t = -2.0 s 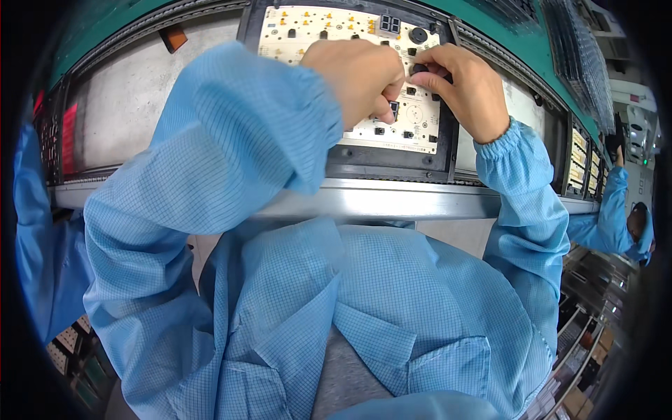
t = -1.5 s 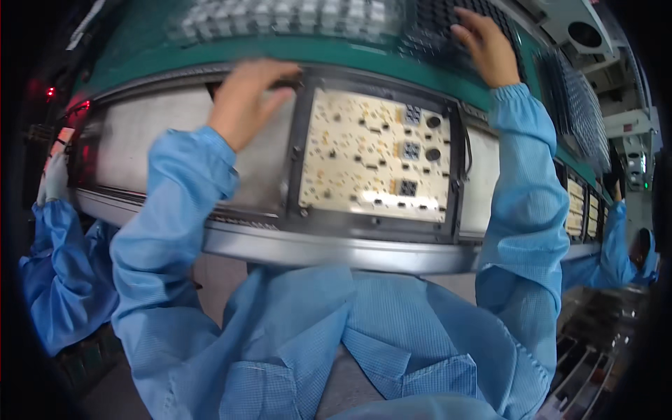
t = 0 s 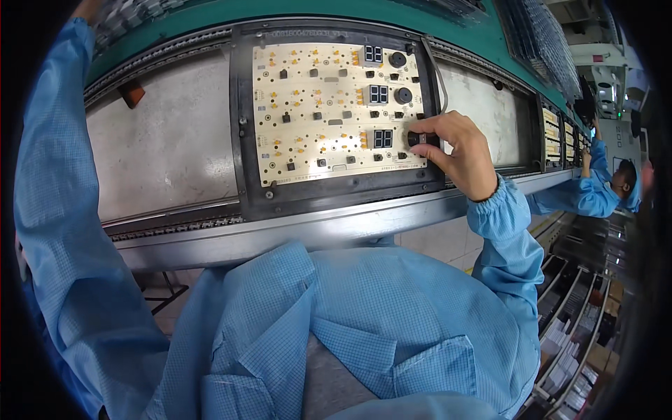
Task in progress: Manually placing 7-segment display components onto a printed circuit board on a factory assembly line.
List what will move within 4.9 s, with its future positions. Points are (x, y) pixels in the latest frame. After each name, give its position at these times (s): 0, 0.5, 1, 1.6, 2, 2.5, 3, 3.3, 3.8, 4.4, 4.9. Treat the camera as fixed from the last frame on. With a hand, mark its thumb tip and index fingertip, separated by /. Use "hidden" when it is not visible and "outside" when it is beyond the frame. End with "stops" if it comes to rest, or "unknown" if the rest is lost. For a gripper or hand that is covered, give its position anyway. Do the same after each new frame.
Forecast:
cream circuit board in black carrier: (338, 110) (338, 110) (362, 104) (441, 80) (327, 84) stops
cream circuit board in black carrier: hidden hidden hidden hidden (38, 179) (38, 179) (38, 179) (38, 179) (42, 181) (86, 161) (167, 128)
round black buzzer: (416, 138) (430, 136) (491, 133) (491, 133) (491, 133) (491, 133) hidden hidden hidden hidden hidden
two-digit 7-segment display: hidden hidden hidden (220, 92) (410, 175) (346, 219) (320, 183) (111, 118) (115, 142) (122, 168) (141, 143)
right hand: (425, 150)/(422, 127) (432, 148)/(433, 127) (410, 153)/(411, 121) (355, 124)/(378, 120) outside outside (209, 6)/outside (244, 59)/(246, 48) (252, 99)/(251, 90) (212, 120)/(212, 134) (268, 47)/(276, 41)

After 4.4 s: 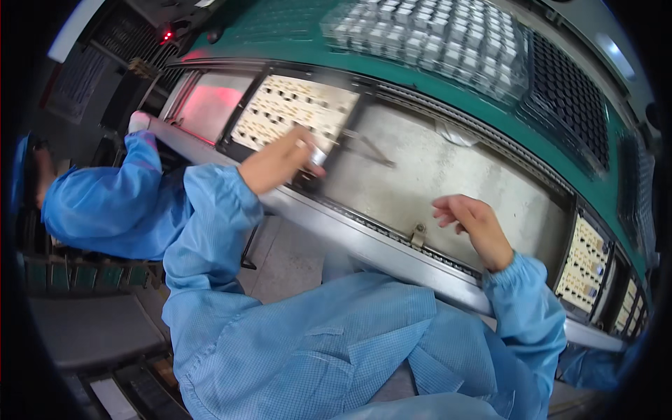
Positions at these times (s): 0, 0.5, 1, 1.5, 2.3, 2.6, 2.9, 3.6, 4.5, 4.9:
cream circuit board in black carrier: (294, 118) (416, 174) (426, 182) (449, 189) stops
two-digit 7-segment display: (316, 155) (362, 156) (447, 149) (446, 143) (410, 132) (415, 137) (418, 135) (479, 158) stops
two-digit 7-segment display: hidden hidden hidden hidden hidden hidden hidden hidden (450, 58) (483, 184)
left hand: (303, 146)/(306, 145) (357, 156)/(363, 143) (434, 150)/(441, 132) (437, 149)/(443, 133) (396, 132)/(403, 118) (401, 136)/(407, 124) (411, 135)/(412, 124) (368, 19)/(374, 15) (442, 67)/(440, 45) (467, 190)/(475, 175)
right hand: (453, 200)/(435, 206) (510, 166)/(509, 159) (503, 165)/(514, 155) (502, 158)/(500, 151) (476, 148)/(478, 138) (479, 150)/(484, 143) (481, 152)/(487, 143) (537, 112)/(545, 93) (540, 86)/(542, 76) (545, 107)/(545, 99)

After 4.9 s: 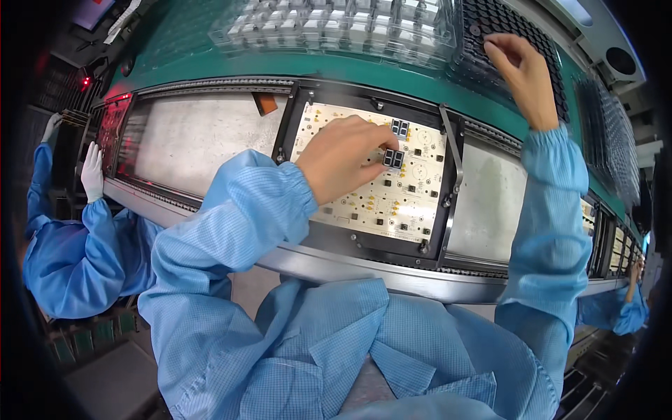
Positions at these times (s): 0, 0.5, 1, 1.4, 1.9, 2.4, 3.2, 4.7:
two-digit 7-segment display: (393, 159) (390, 170) (385, 160) (386, 164) (375, 156) stops
two-digit 7-segment display: hidden hidden hidden hidden hidden hidden (283, 198) (366, 192)
round black buzzer: (491, 44) (438, 100) (440, 92) (430, 117) (427, 123) (422, 130) (423, 131) (451, 136)
left hand: (381, 167)/(389, 146) (378, 172)/(387, 158) (382, 162)/(384, 148) (382, 160)/(379, 146) outside outside (287, 211)/(291, 187) (362, 188)/(360, 174)
right hand: (489, 50)/(489, 41) (434, 106)/(438, 89) (442, 96)/(445, 84) (435, 117)/(428, 110) (434, 135)/(427, 115) (429, 140)/(426, 122) (431, 130)/(437, 115) (431, 154)/(425, 135)

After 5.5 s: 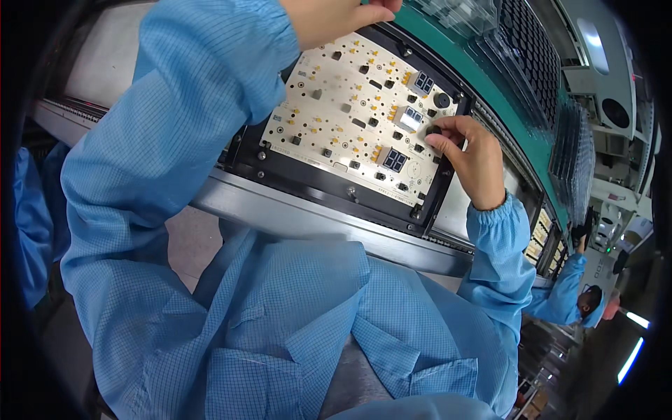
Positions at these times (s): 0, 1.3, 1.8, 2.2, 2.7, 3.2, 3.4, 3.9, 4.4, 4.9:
cream circuit board in black carrier: (359, 118) (359, 118) (359, 118) (359, 118) (359, 118) (359, 118) (359, 118) (359, 118) (419, 144) (436, 134)
round black buzzer: (434, 132) (449, 141) (451, 146) (455, 156) (455, 156) (455, 156) (455, 156) (455, 156) hidden hidden
two-digit 7-segment display: hidden hidden (386, 38) (384, 73) (366, 98) (362, 101) (362, 82) (361, 76) (360, 98) (375, 59)
left hand: (388, 20)/(388, 10) outside (384, 43)/(386, 19) (370, 86)/(381, 59) (349, 109)/(366, 80) (343, 110)/(364, 85) (339, 93)/(364, 68) (334, 88)/(361, 64) (347, 110)/(367, 84) (361, 71)/(374, 49)
right hand: (432, 142)/(439, 125) (447, 149)/(453, 137) (457, 158)/(466, 144) (484, 137)/(489, 115) (513, 61)/(522, 58) (446, 210)/(450, 190) (446, 203)/(451, 184) (449, 201)/(456, 184) (506, 168)/(487, 165) (495, 140)/(503, 134)

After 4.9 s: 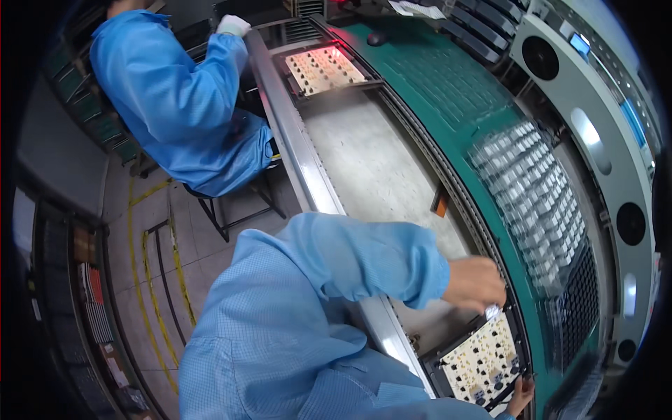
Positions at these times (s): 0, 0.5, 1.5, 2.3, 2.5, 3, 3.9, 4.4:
cream circuit board in black carrier: (483, 362) (485, 361) outside outside stops
cream circuit board in black carrier: (324, 69) (327, 66) (355, 116) (436, 302) stops
two-digit 7-segment display: (492, 311) (338, 92) (370, 151) (518, 311) (512, 313) (514, 312) (503, 302) (491, 301)
round black buzzer: hidden hidden hidden hidden (560, 317) (552, 340) (500, 334) (505, 321)
left hand: (481, 313)/(496, 305) (340, 98)/(332, 86) (359, 145)/(354, 129) (478, 293)/(489, 282) (472, 296)/(483, 286) (474, 297)/(482, 288) (468, 292)/(474, 285) (530, 183)/(538, 182)
right hand: (520, 379)/(528, 375) (489, 405)/(513, 400) (533, 396)/(548, 391) (559, 314)/(564, 315) (559, 315)/(565, 310) (551, 339)/(553, 331) (503, 334)/(501, 323) (496, 327)/(502, 315)

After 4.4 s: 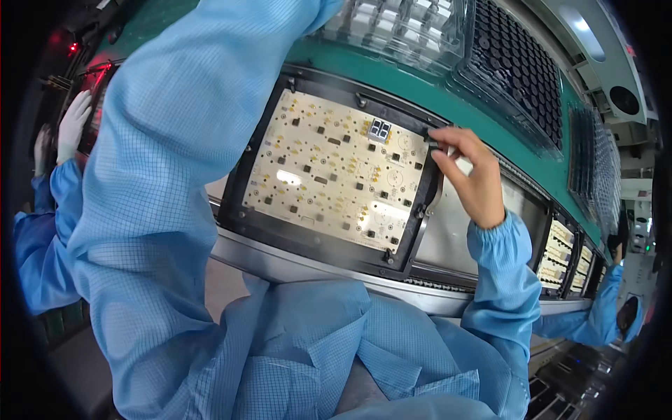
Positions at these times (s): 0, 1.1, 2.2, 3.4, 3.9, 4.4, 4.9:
two-digit 7-segment display: hidden (383, 180) (361, 180) stops
two-digit 7-segment display: hidden hidden hidden (356, 221) (375, 220) (417, 236) (417, 236)
round black buzzer: (436, 145) (428, 151) (404, 152) stops
round black buzzer: hidden hidden hidden (432, 187) (425, 198) (429, 196) (454, 203)
left hand: outside (369, 184)/(383, 164) (373, 2)/outside (337, 220)/(356, 207) (375, 209)/(381, 198) (340, 149)/(345, 132) (339, 131)/(343, 122)
right hand: (439, 155)/(435, 137) (433, 163)/(434, 145) (475, 66)/(485, 56) (432, 197)/(434, 177) (425, 212)/(430, 188) (433, 207)/(432, 188) (464, 217)/(457, 189)

